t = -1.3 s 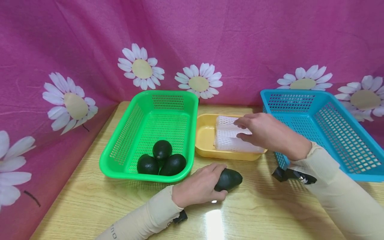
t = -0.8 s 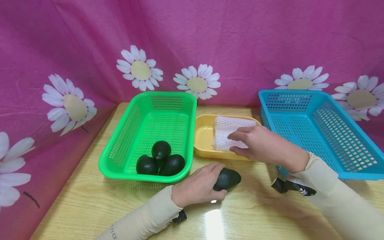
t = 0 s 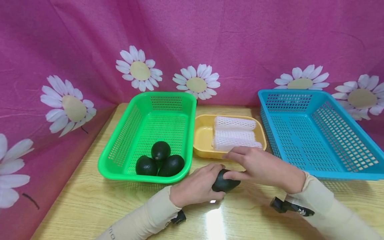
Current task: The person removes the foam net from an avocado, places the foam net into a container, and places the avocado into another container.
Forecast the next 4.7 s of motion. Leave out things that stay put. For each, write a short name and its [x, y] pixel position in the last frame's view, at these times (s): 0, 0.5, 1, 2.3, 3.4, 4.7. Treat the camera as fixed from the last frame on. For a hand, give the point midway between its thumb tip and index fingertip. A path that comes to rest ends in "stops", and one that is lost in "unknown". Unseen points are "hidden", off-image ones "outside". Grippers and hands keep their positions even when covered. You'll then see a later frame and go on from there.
dark green avocado: [225, 180] [224, 179] [224, 178] [194, 150] [143, 140] [138, 147]
left hand: [225, 179] [225, 177] [228, 176] [198, 151] [148, 139] [142, 144]
right hand: [225, 166] [224, 166] [230, 161] [216, 139] [184, 135] [173, 139]

